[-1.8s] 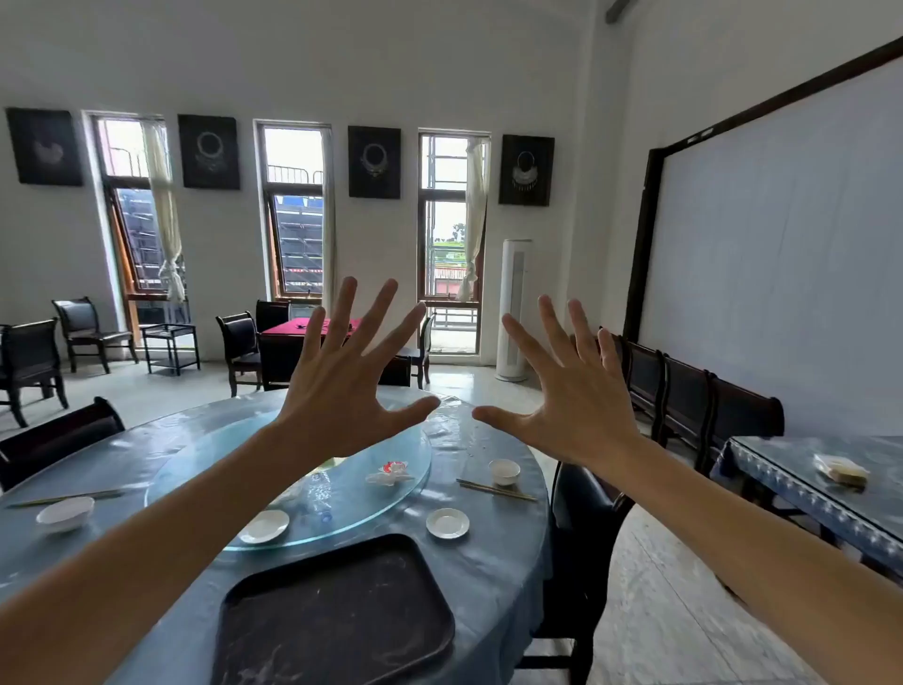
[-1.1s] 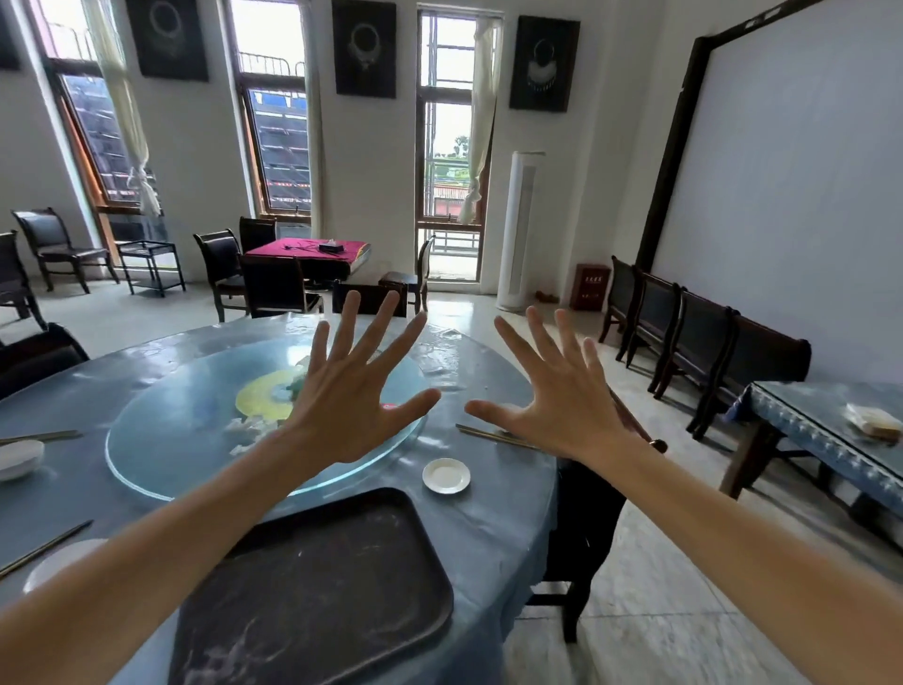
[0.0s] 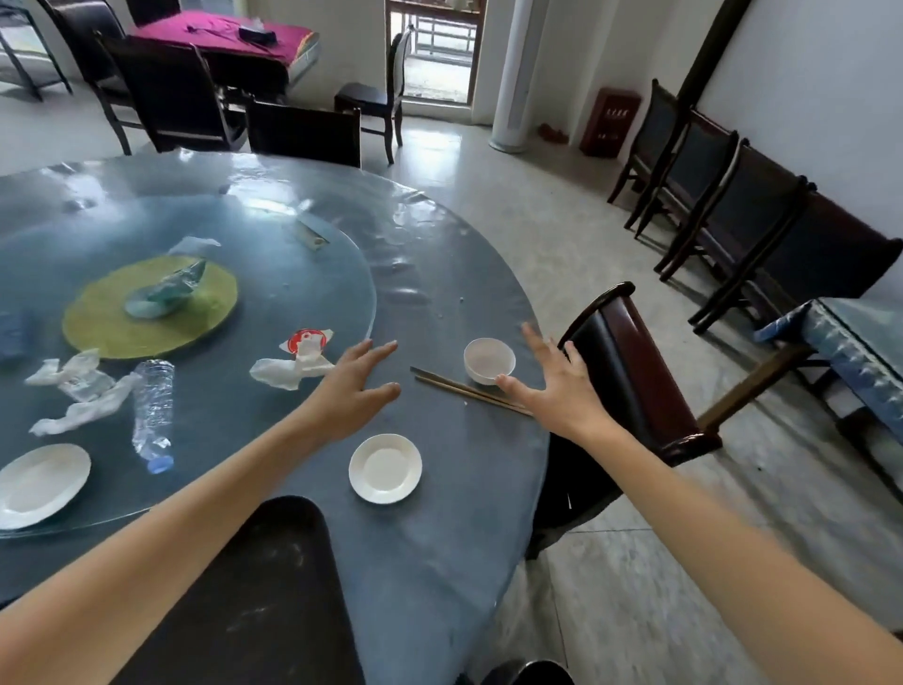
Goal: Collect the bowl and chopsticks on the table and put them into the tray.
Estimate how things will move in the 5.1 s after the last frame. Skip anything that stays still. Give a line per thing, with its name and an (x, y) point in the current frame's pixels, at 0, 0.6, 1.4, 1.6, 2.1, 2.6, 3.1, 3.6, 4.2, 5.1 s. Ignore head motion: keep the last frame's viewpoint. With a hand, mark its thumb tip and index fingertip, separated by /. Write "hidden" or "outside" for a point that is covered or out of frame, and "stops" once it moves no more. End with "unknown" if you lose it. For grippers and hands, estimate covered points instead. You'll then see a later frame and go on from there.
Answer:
white bowl: (488, 360) (488, 360) (492, 363) (499, 362) (508, 372) (509, 373) (469, 380) (374, 468) outside hidden
pair of wooden chopsticks: (471, 391) (471, 391) (470, 393) (469, 399) (461, 354) (453, 390) (403, 431) (307, 614) outside hidden
left hand: (395, 388)/(394, 343) (433, 370)/(428, 382) (455, 370)/(447, 371) (461, 371)/(444, 376) (462, 379)/(448, 370) (444, 356)/(449, 359) (387, 386)/(400, 379) (270, 531)/(281, 504) outside unknown
right hand: (496, 377)/(526, 323) (508, 359)/(517, 357) (508, 363)/(507, 357) (515, 363)/(515, 357) (524, 372)/(525, 367) (526, 372)/(527, 366) (490, 383)/(485, 373) (405, 472)/(393, 454) outside unknown

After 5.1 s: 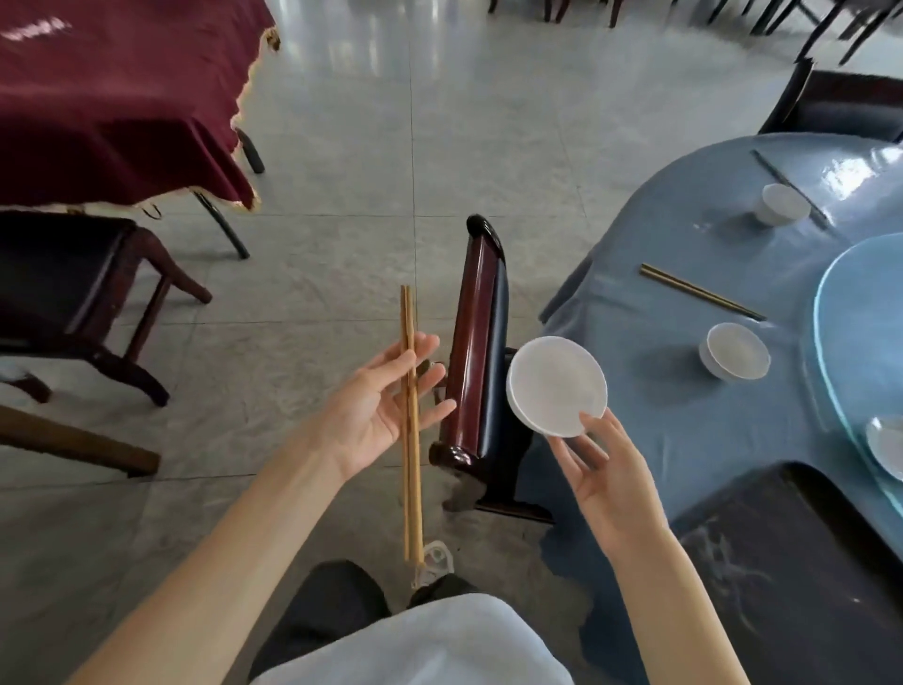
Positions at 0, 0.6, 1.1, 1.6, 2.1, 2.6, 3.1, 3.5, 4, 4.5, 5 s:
white bowl: (556, 386) (451, 215) (518, 177) (581, 177) (661, 178) (718, 239) (759, 337) (735, 352) (733, 352) (738, 349) (785, 251)
pair of wooden chopsticks: (411, 425) (322, 222) (421, 158) (522, 145) (621, 150) (679, 186) (719, 260) (711, 284) (703, 288) (710, 276) (769, 187)
pair of wooden chopsticks: (701, 292) (701, 292) (701, 292) (701, 292) (701, 292) (701, 292) (701, 292) (701, 292) (698, 292) (706, 281) (767, 190)
left hand: (419, 357)/(434, 338) (340, 173)/(359, 172) (450, 124)/(467, 138) (555, 130)/(565, 138) (653, 150)/(660, 158) (705, 190)/(708, 202) (731, 268)/(726, 263) (734, 287)/(725, 294) (719, 298)/(720, 294) (729, 285)/(722, 286) (794, 193)/(802, 199)
right hand: (579, 420)/(578, 394) (458, 233)/(471, 223) (513, 192)/(527, 190) (576, 185)/(590, 190) (648, 176)/(659, 190) (702, 234)/(712, 252) (750, 340)/(759, 352) (724, 355)/(743, 373) (725, 358)/(742, 374) (729, 351)/(745, 373) (776, 256)/(796, 267)

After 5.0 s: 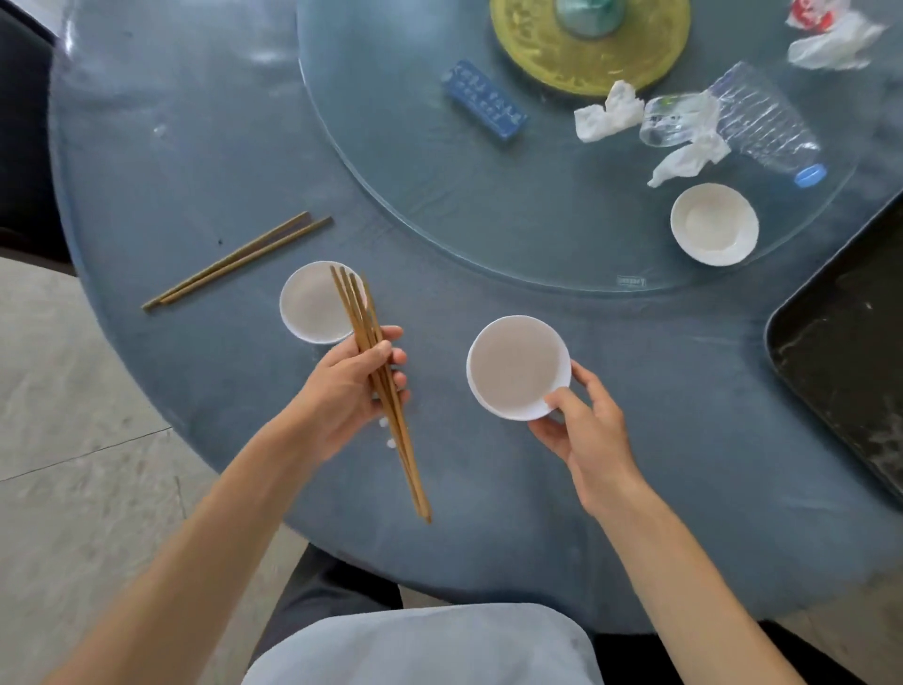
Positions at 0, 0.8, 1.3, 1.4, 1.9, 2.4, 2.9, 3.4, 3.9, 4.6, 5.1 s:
white bowl: (518, 367) (299, 288) (323, 296) (323, 297) (328, 298) (353, 351) outside outside outside outside outside
white bowl: (319, 302) hidden hidden hidden hidden hidden hidden hidden hidden hidden outside
pair of wooden chopsticks: (384, 391) (215, 242) (209, 254) (212, 256) (215, 247) (214, 302) (309, 650) outside outside outside outside
pair of wooden chopsticks: (387, 391) (219, 244) (213, 256) (216, 258) (216, 247) (214, 302) (310, 649) outside outside outside outside
pair of wooden chopsticks: (237, 261) (237, 261) (222, 263) (223, 264) (221, 253) (224, 304) (321, 631) outside outside outside outside
left hand: (391, 348)/(404, 335) (218, 262)/(227, 252) (230, 257)/(222, 245) (232, 259)/(227, 247) (237, 240)/(225, 241) (261, 262)/(250, 274) (373, 642)/(382, 656) outside outside outside outside
right hand: (551, 396)/(557, 359) (318, 310)/(331, 277) (336, 318)/(358, 291) (337, 320)/(357, 293) (326, 330)/(343, 302) (345, 396)/(375, 359) outside outside outside outside outside

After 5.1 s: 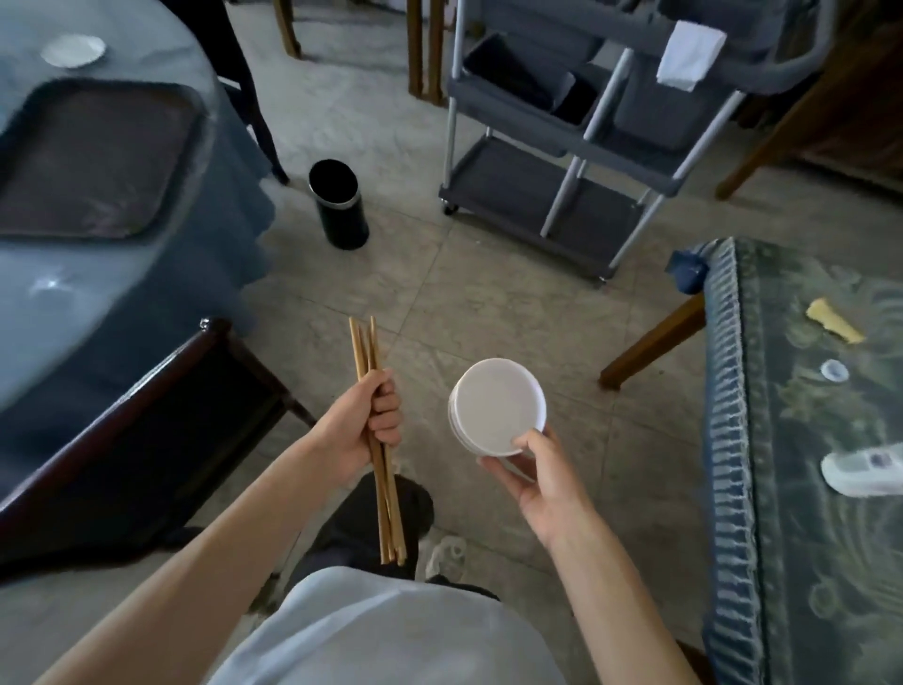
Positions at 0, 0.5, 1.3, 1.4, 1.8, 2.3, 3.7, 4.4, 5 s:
white bowl: (498, 407) (436, 228) (183, 110) (153, 110) (47, 135) outside outside stops
white bowl: (490, 415) (434, 245) (194, 131) (166, 132) (67, 154) outside outside stops
white bowl: (485, 421) (433, 252) (198, 137) (169, 135) (70, 153) outside hidden hidden hidden
pair of wooden chopsticks: (378, 441) (362, 261) (171, 179) (154, 176) (129, 189) (30, 229) outside (21, 131) (88, 176)
pair of wooden chopsticks: (378, 441) (362, 261) (171, 179) (154, 176) (129, 189) (30, 229) outside (21, 131) (88, 176)
pair of wooden chopsticks: (378, 441) (362, 261) (171, 179) (154, 176) (129, 189) (30, 229) outside (21, 131) (88, 176)
left hand: (394, 375)/(380, 392) (357, 216)/(350, 224) (126, 153)/(130, 154) (105, 158)/(112, 155) (74, 188)/(82, 180) outside outside (27, 122)/(39, 130) (91, 165)/(83, 187)
right hand: (511, 445)/(513, 418) (456, 251)/(451, 235) (213, 112)/(197, 111) (185, 111)/(167, 112) (80, 127)/(65, 134) (8, 166)/outside outside outside (69, 159)/(72, 170)

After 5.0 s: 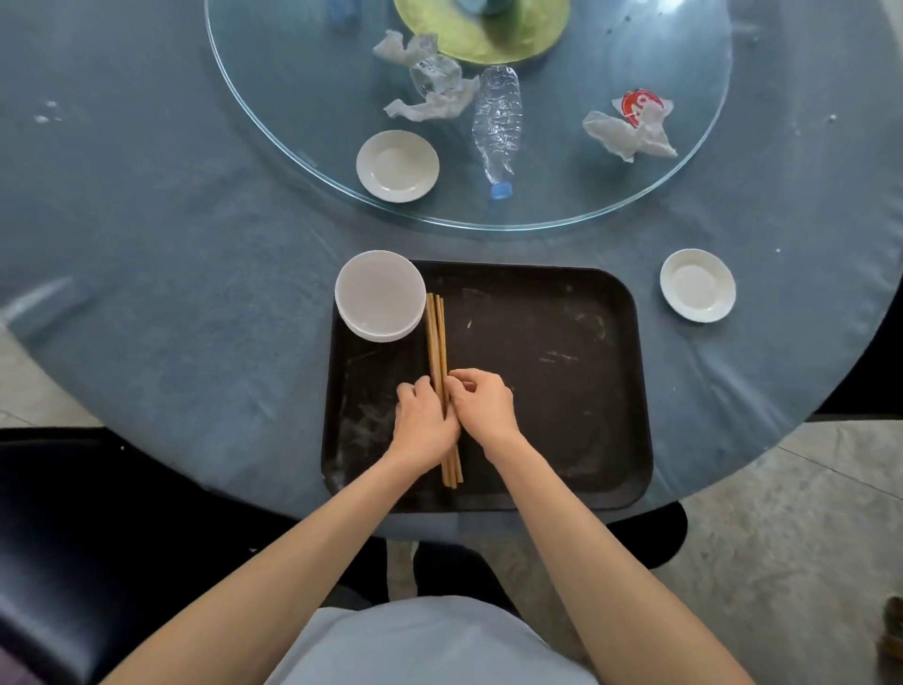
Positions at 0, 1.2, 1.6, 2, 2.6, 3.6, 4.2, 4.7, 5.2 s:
small white saucer: (398, 167) (398, 167) (398, 167) (398, 167) (422, 163) (702, 281) (692, 289) (703, 284) (540, 365)
small white saucer: (697, 285) (697, 285) (697, 285) (697, 285) (697, 285) hidden (690, 291) (701, 287) (540, 368)
left hand: (451, 400)/(430, 382) (442, 383)/(435, 347) (333, 185)/(343, 172) (357, 159)/(354, 145) (384, 166)/(382, 147) (674, 281)/(667, 260) (672, 274)/(666, 258) (684, 276)/(684, 250) (522, 367)/(510, 336)
right hand: (451, 377)/(452, 367) (477, 369)/(481, 354) (464, 230)/(464, 225) (441, 185)/(445, 184) (463, 192)/(459, 187) (745, 308)/(747, 300) (739, 308)/(738, 303) (758, 305)/(754, 278) (581, 361)/(582, 338)

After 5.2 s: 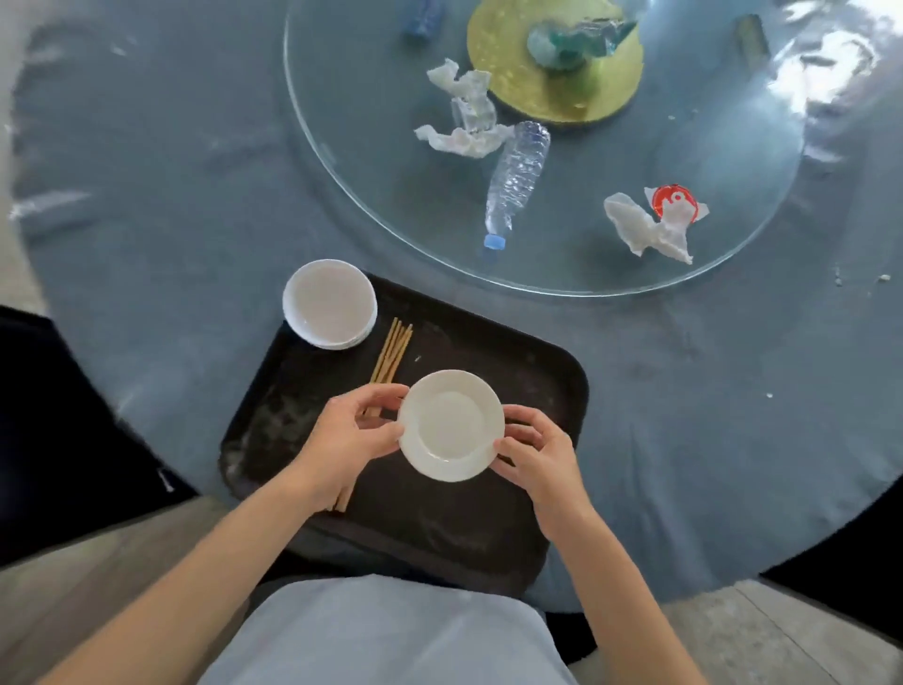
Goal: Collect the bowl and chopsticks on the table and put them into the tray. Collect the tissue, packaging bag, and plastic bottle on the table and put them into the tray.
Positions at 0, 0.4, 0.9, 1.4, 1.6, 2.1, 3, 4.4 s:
small white saucer: (450, 425) (315, 423) (307, 418) (299, 418) stops
small white saucer: (450, 428) (316, 426) (307, 421) (298, 420) stops
crumpled white tissue: (649, 229) (649, 229) (649, 229) (649, 229) (649, 229) (649, 229) (600, 241) (525, 391)
crumpled tissues with clear plastic wrapper: (466, 112) (466, 112) (466, 112) (466, 112) (466, 112) (466, 112) (453, 133) (440, 356)
left hand: (415, 423)/(416, 388) (260, 437)/(260, 404) (215, 394)/(249, 405) (223, 334)/(242, 351) (233, 180)/(258, 209) (471, 162)/(471, 93) (457, 137)/(467, 121) (514, 242)/(543, 161)
right hand: (486, 437)/(496, 414) (349, 417)/(350, 393) (354, 389)/(355, 383) (357, 373)/(359, 369) (438, 314)/(436, 308) (624, 226)/(663, 206) (609, 252)/(612, 253) (589, 248)/(599, 212)

